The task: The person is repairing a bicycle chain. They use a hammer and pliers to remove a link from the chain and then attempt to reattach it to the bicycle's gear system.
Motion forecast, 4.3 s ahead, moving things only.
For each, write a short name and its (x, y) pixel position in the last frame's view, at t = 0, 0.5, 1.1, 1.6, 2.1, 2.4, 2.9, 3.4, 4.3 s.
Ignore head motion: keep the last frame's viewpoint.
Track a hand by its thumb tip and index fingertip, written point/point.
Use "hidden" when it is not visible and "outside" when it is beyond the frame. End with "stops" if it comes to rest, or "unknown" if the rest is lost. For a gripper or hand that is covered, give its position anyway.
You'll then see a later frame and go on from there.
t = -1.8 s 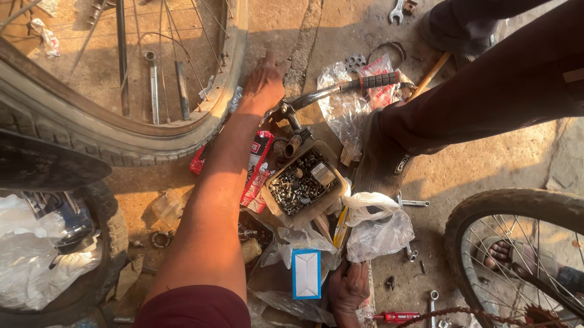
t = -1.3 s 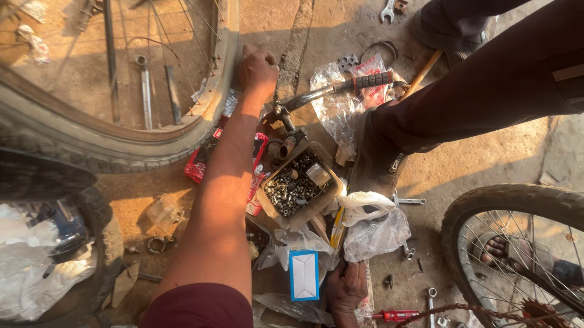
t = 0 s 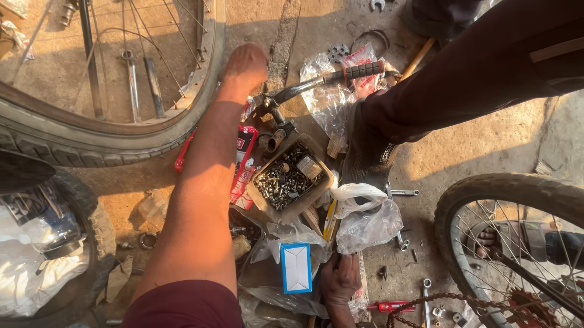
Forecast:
rusty bicycle chain: (440, 298) (440, 298) (440, 298) (440, 298) (440, 298) (440, 298) (440, 298) (440, 298) (428, 291)
left hand: (252, 68)/(259, 67) (265, 63)/(260, 71) (449, 199)/(436, 187) outside outside outside outside (430, 324)/(434, 313) (396, 302)/(385, 291)
right hand: (336, 252)/(339, 249) (339, 249)/(342, 243) (389, 252)/(391, 248) outside outside outside outside outside outside

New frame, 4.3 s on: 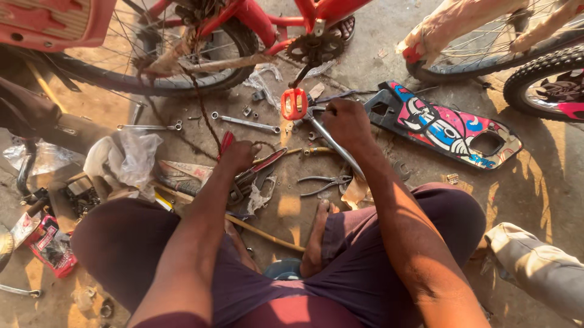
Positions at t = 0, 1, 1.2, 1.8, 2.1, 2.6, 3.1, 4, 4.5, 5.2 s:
rusty bicycle chain: (203, 137) (215, 136) (213, 137) (227, 126) (230, 122) (230, 117) (228, 110) (228, 104) (230, 107) (202, 127)
left hand: (260, 148)/(255, 152) (284, 114)/(287, 121) (283, 106)/(287, 119) (285, 87)/(289, 104) (293, 77)/(295, 97) (299, 66)/(300, 86) (308, 61)/(308, 84) (308, 56)/(308, 78) (310, 57)/(309, 79) (253, 71)/(261, 82)
right hand: (326, 111)/(328, 110) (333, 95)/(331, 98) (347, 94)/(343, 92) (343, 109)/(332, 98) (339, 89)/(334, 89) (335, 67)/(336, 60) (332, 57)/(334, 52) (332, 56)/(332, 54) (331, 69)/(330, 54) (326, 122)/(327, 118)

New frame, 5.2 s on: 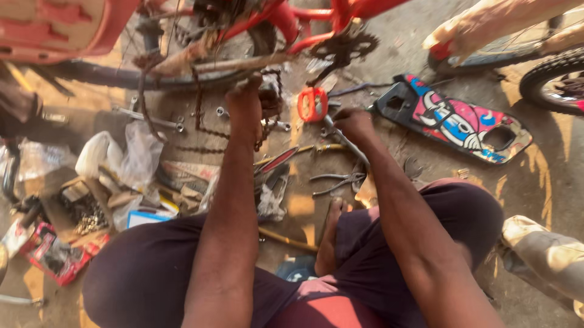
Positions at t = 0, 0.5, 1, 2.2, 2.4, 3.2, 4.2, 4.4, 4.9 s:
rusty bicycle chain: (214, 150) (193, 155) (192, 142) (254, 125) (253, 126) (248, 126) stops
left hand: (261, 77)/(269, 86) (240, 86)/(247, 100) (259, 84)/(264, 99) (325, 55)/(326, 70) (326, 53)/(325, 70) (331, 50)/(328, 70) (334, 50)/(329, 71) (333, 51)/(325, 75) (331, 55)/(321, 78)
right hand: (335, 123)/(335, 118) (287, 87)/(291, 86) (295, 77)/(297, 82) (356, 59)/(354, 50) (354, 60)/(352, 48) (352, 62)/(346, 51) (355, 61)/(351, 52) (360, 64)/(357, 55) (353, 149)/(349, 146)

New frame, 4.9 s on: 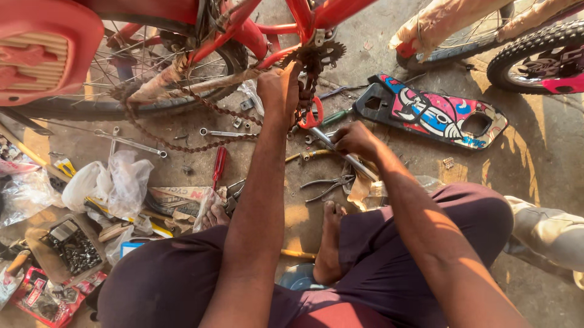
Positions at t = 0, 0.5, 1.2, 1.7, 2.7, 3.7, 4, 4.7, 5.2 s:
steel-handled claw hammer: (349, 158) (349, 158) (349, 158) (349, 158) (349, 158) (349, 158) (339, 147) (357, 161) (367, 122)
left hand: (300, 60)/(294, 83) (301, 59)/(296, 84) (302, 62)/(298, 85) (298, 56)/(297, 79) (302, 50)/(300, 77) (303, 54)/(296, 79) (300, 55)/(297, 81) (302, 49)/(300, 72) (304, 53)/(297, 79)
right hand: (339, 147)/(334, 145) (322, 173)/(318, 168) (323, 176)/(324, 175) (334, 128)/(339, 132) (322, 62)/(318, 56) (344, 89)/(340, 89) (334, 145)/(334, 136) (346, 162)/(355, 155) (356, 129)/(371, 84)

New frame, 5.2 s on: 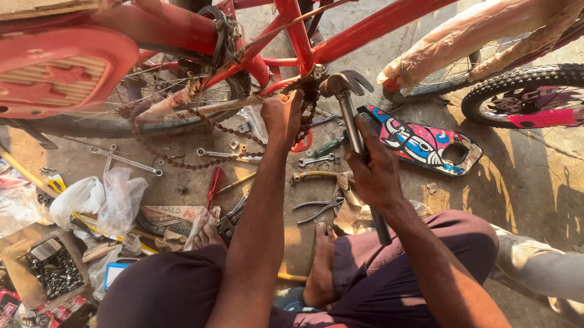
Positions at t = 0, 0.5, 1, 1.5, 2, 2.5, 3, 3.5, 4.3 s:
rusty bicycle chain: (230, 159) (231, 157) (229, 151) (230, 155) (228, 162) (231, 175) (213, 186) (198, 180) (225, 162)
steel-handled claw hammer: (358, 146) (355, 143) (373, 148) (318, 197) (307, 201) stops
left hand: (302, 84)/(294, 106) (302, 83)/(294, 105) (302, 87)/(293, 104) (300, 83)/(289, 99) (305, 94)/(296, 112) (296, 121)/(292, 138) (275, 125)/(276, 137) (242, 126)/(244, 140) (290, 91)/(289, 111)
right hand: (347, 152)/(361, 114) (348, 149)/(358, 116) (360, 156)/(373, 129) (311, 191)/(318, 177) (316, 169)/(318, 160) (322, 142)/(319, 129) (330, 146)/(329, 139) (287, 135)/(285, 128) (318, 94)/(318, 87)

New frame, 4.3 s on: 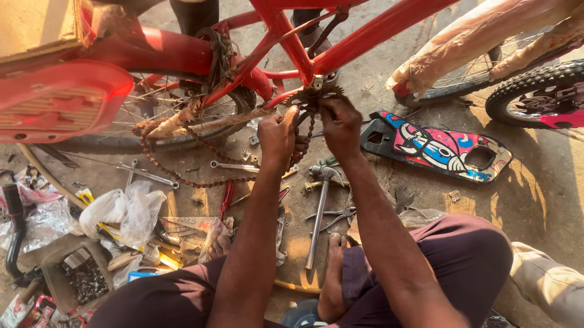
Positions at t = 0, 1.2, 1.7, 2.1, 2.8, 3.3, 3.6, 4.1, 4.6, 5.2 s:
rusty bicycle chain: (233, 180) (240, 174) (237, 175) (233, 175) (235, 167) (232, 168) (230, 177) (235, 175) (229, 176) (240, 176)
steel-handled claw hammer: (319, 211) (319, 211) (314, 215) (331, 200) (348, 160) (329, 209) (304, 220) (292, 223) stops
left hand: (295, 106)/(295, 126) (302, 100)/(299, 119) (297, 101)/(291, 123) (298, 99)/(293, 119) (304, 106)/(291, 119) (303, 94)/(289, 114) (301, 103)/(289, 118) (301, 103)/(291, 122) (299, 104)/(290, 124) (306, 107)/(293, 123)
right hand: (324, 108)/(324, 100) (321, 109)/(327, 93) (316, 188)/(333, 179) (325, 186)/(322, 188) (342, 151)/(352, 118) (319, 196)/(327, 175) (298, 217)/(306, 197) (322, 185)/(321, 180) (308, 136)/(310, 129) (313, 181)/(310, 173)

